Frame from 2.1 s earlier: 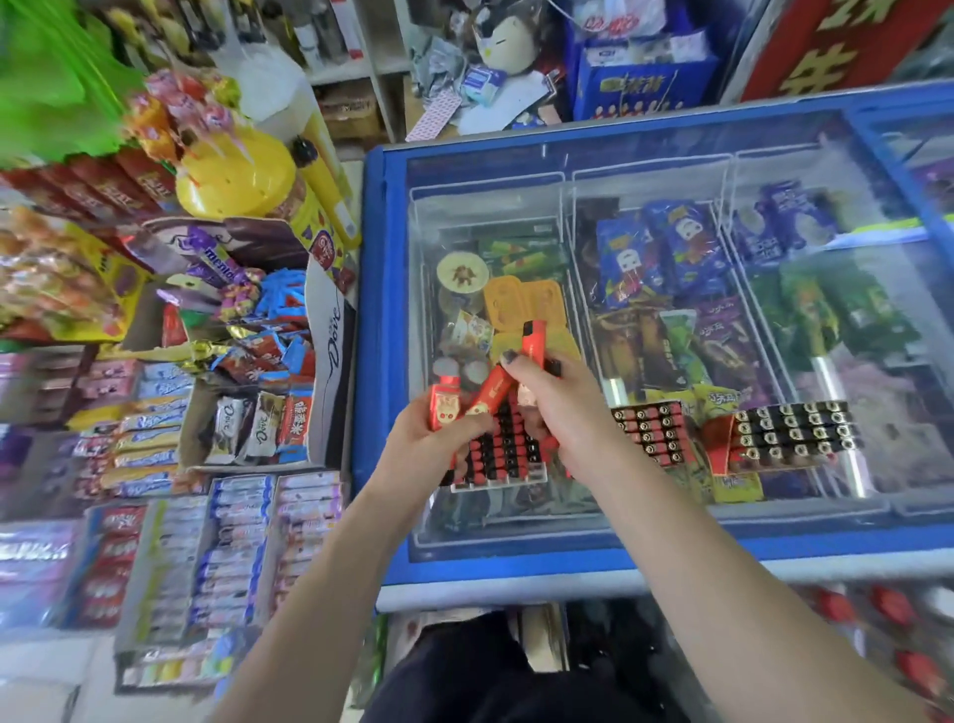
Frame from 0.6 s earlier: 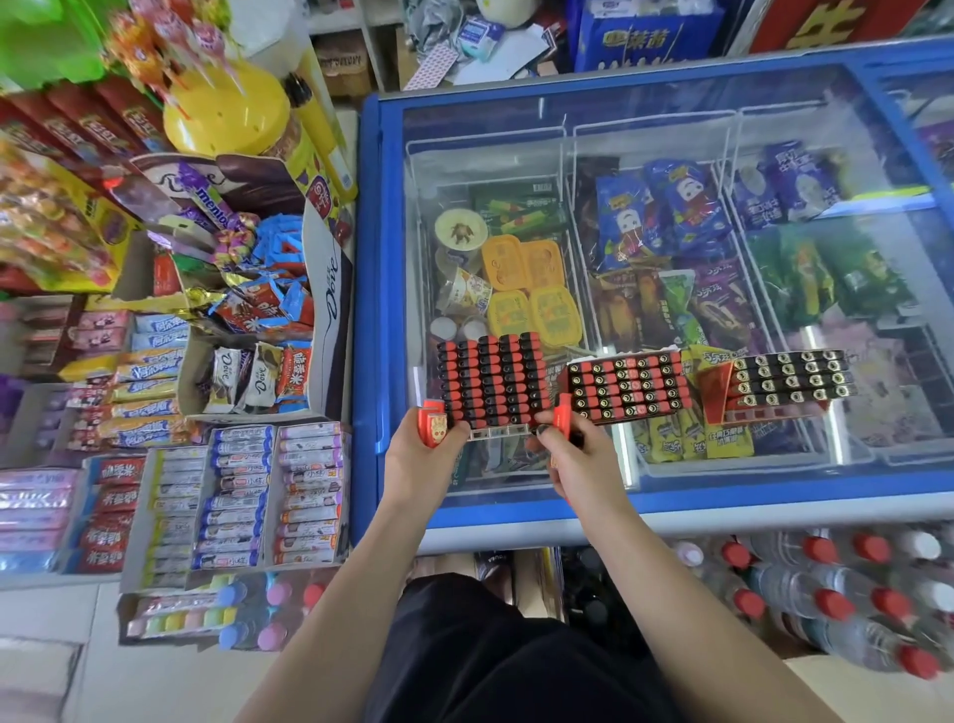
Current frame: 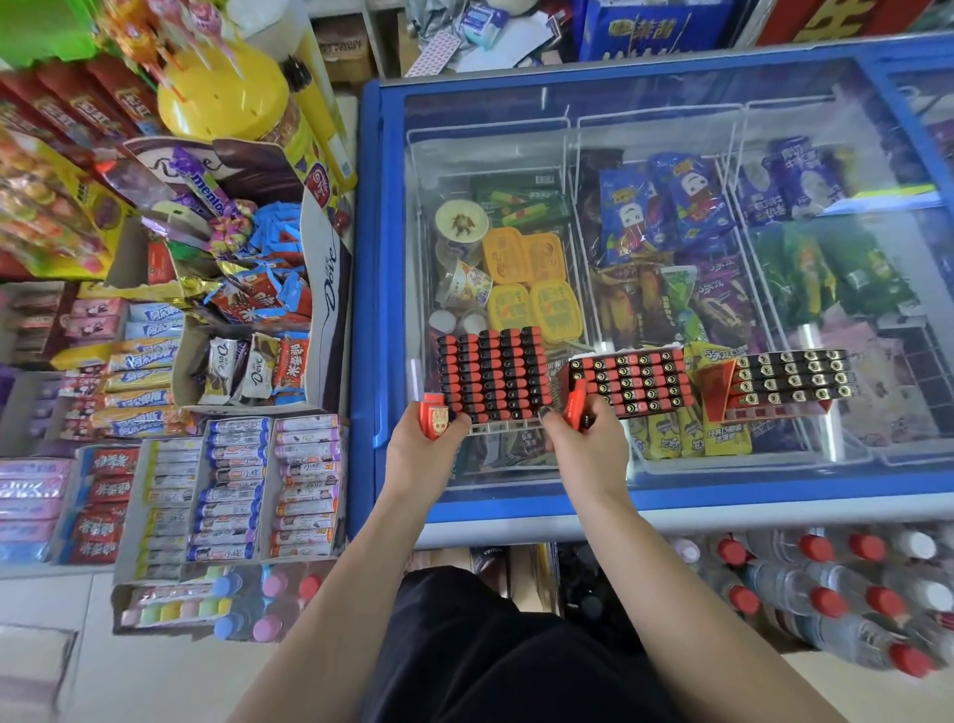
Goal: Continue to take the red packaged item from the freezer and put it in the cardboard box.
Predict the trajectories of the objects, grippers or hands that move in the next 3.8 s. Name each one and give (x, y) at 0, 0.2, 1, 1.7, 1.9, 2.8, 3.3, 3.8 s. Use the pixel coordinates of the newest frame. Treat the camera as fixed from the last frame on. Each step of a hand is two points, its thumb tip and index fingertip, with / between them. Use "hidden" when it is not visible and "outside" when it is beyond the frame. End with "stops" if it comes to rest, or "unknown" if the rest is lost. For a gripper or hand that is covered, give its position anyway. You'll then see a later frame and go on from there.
bunch of loose red lighters: (434, 416) (433, 417) (419, 433) (410, 437) (411, 436) (424, 429) (417, 431) (422, 445)
single red lighter: (575, 404) (574, 402) (477, 455) (513, 449) (527, 486) hidden hidden hidden
left hand: (463, 410)/(454, 412) (462, 412)/(452, 414) (455, 427)/(451, 440) (443, 433)/(447, 441) (442, 430)/(447, 438) (455, 423)/(446, 427) (439, 411)/(440, 433) (419, 414)/(435, 430)
right hand: (552, 411)/(561, 419) (547, 409)/(558, 413) (462, 463)/(455, 459) (501, 452)/(492, 444) (526, 454)/(509, 445) (486, 442)/(477, 426) (474, 428)/(486, 442) (454, 486)/(459, 474)

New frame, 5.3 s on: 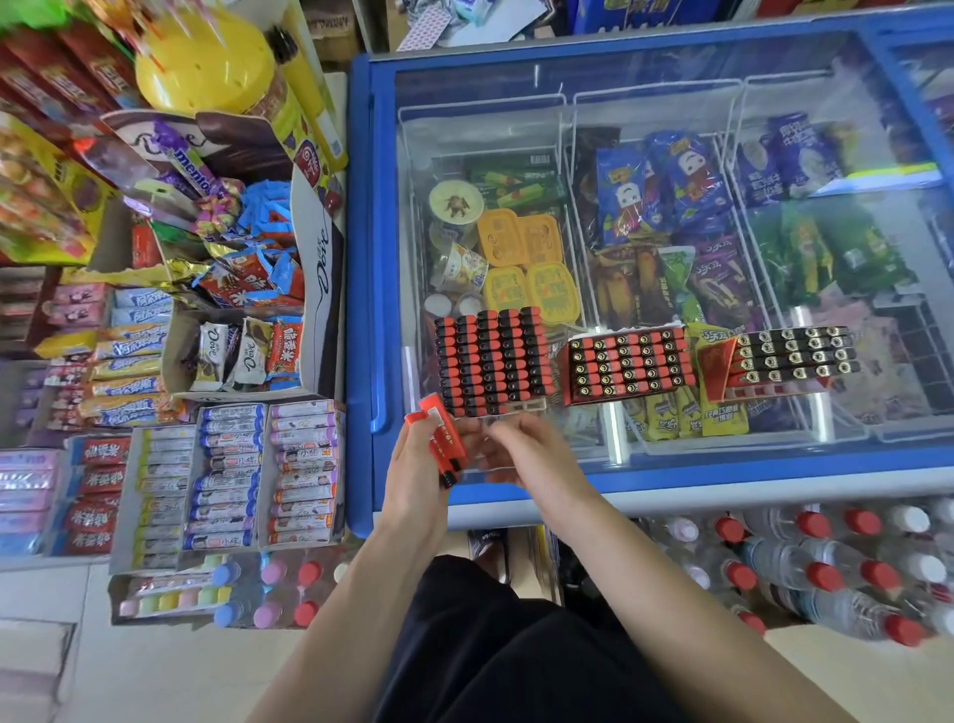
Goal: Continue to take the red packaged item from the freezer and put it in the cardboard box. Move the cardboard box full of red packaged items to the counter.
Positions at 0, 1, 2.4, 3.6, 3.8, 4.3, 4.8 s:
bunch of loose red lighters: (441, 434) (462, 453) hidden hidden hidden hidden hidden
left hand: (433, 421)/(465, 421) (455, 418)/(477, 453) (484, 402)/(478, 419) (482, 398)/(439, 399) (496, 393)/(412, 357) (661, 411)/(648, 296) (630, 407)/(634, 339)
right hand: (488, 426)/(490, 443) (528, 409)/(522, 409) (569, 423)/(566, 421) (555, 383)/(542, 448) (614, 384)/(598, 445) (803, 434)/(871, 355) (816, 420)/(841, 314)

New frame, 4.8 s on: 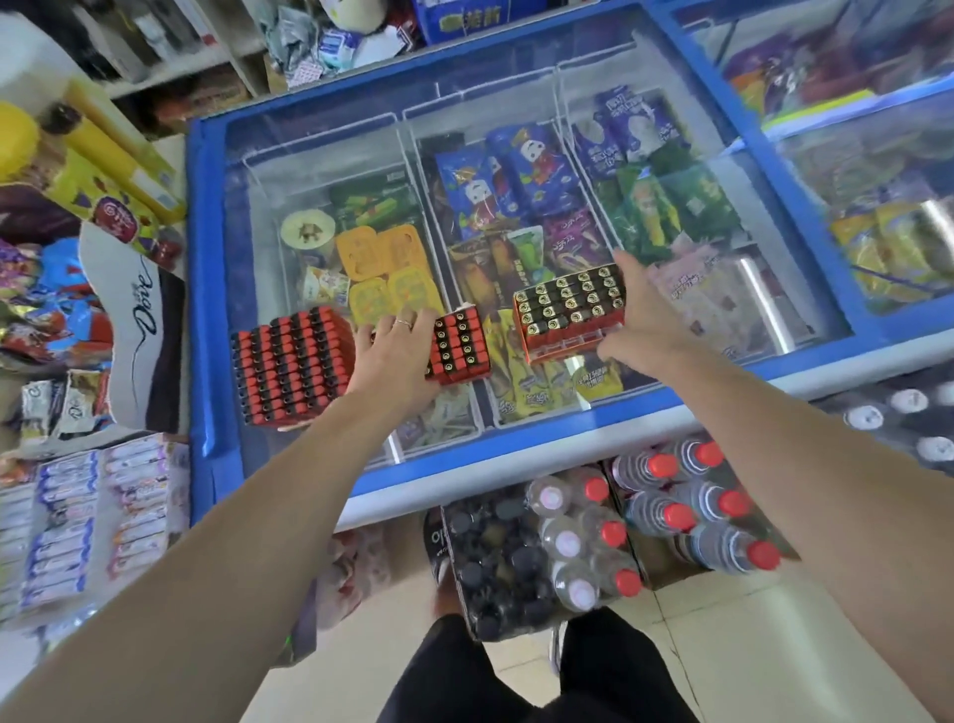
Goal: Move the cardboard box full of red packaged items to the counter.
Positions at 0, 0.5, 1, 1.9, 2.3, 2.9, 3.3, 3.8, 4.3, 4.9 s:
small box of red lighters with torn white edge: (447, 347) (449, 362) (442, 377) (458, 374) (437, 410) outside outside outside outside outside
red box of gold-topped lighters: (569, 312) (571, 338) (573, 343) (572, 328) (559, 339) (392, 549) outside outside outside outside
left hand: (440, 383)/(430, 317) (448, 410)/(401, 346) (450, 435)/(398, 379) (458, 430)/(421, 377) (433, 488)/(398, 420) outside outside outside outside outside
right hand: (608, 359)/(606, 254) (599, 404)/(612, 327) (577, 395)/(605, 336) (579, 394)/(589, 325) (577, 415)/(576, 335) (467, 606)/(400, 535) outside outside outside outside

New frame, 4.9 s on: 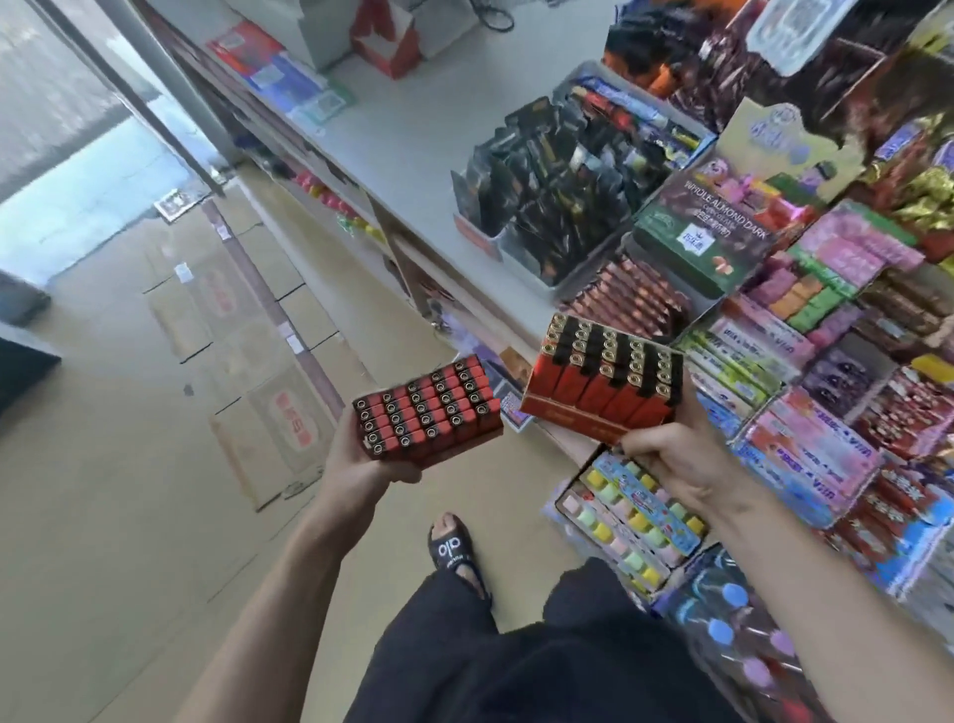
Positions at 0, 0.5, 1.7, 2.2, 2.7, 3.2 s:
small box of red lighters with torn white edge: (428, 411) (432, 219) outside outside outside outside
red box of gold-topped lighters: (602, 379) (592, 250) outside outside outside outside
left hand: (412, 485)/(402, 410) (397, 265)/(408, 209) outside outside outside outside
right hand: (622, 457)/(622, 370) (587, 335)/(608, 261) outside outside outside outside

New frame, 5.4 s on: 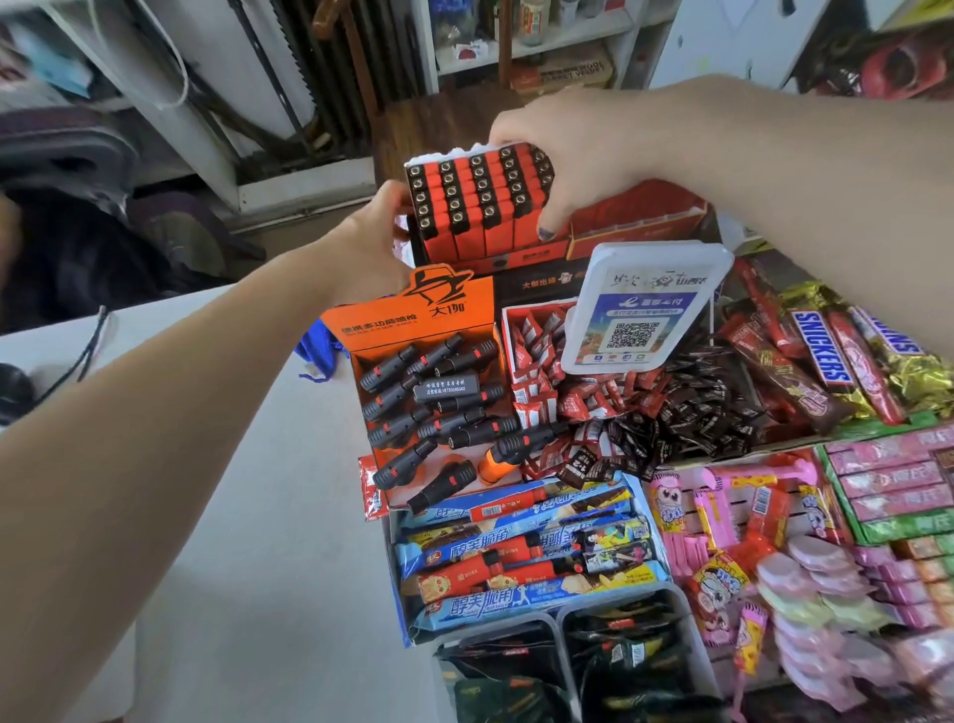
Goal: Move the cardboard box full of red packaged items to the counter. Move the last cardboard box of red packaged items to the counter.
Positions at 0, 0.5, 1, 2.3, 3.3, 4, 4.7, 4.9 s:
small box of red lighters with torn white edge: (481, 206) (475, 208) (477, 210) (749, 666) hidden hidden hidden hidden
left hand: (443, 289)/(425, 203) (436, 282)/(426, 202) (435, 263)/(394, 166) outside outside outside outside outside

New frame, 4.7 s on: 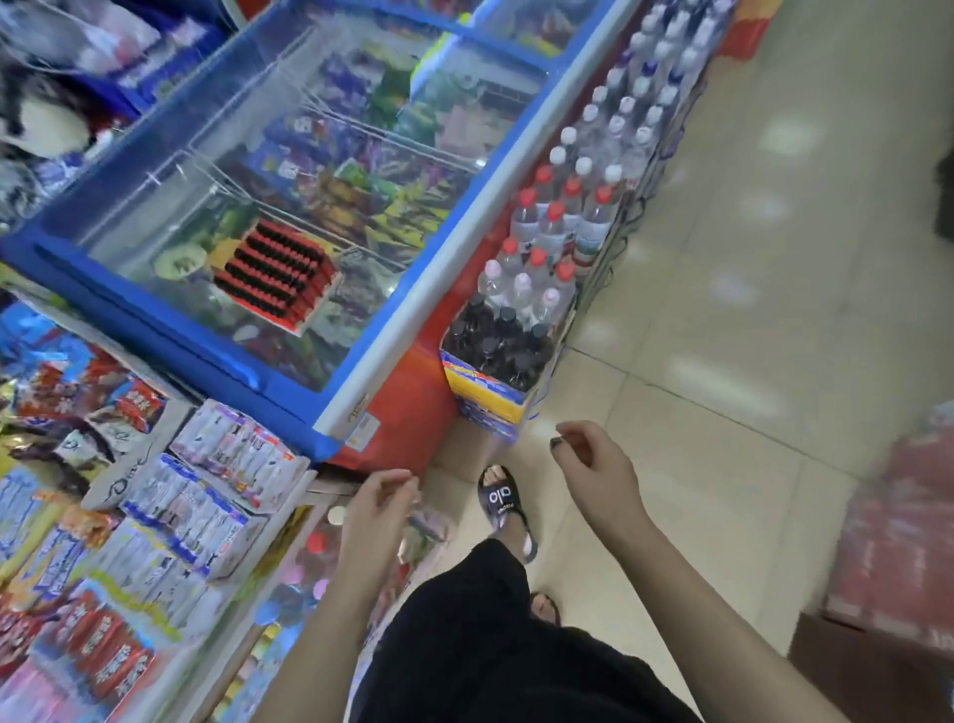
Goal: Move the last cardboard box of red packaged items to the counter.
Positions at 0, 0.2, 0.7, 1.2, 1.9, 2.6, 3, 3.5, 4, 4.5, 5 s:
large box of red and black lighters: (276, 273) (276, 273) (276, 273) (276, 273) (277, 275) (283, 278) (284, 271) (325, 340) (307, 717) outside outside
left hand: (414, 485)/(414, 478) (419, 393)/(421, 387) (378, 311)/(378, 306) (337, 343)/(313, 343) (305, 315)/(231, 305) (312, 309)/(240, 298) (324, 312)/(236, 291) (392, 373)/(263, 390) (412, 712)/outside outside outside
right hand: (559, 446)/(553, 435) (570, 405)/(566, 394) (527, 287)/(519, 280) (395, 228)/(381, 219) (331, 290)/(274, 248) (324, 294)/(281, 247) (340, 284)/(269, 236) (390, 327)/(278, 322) (391, 636)/(231, 679) outside outside

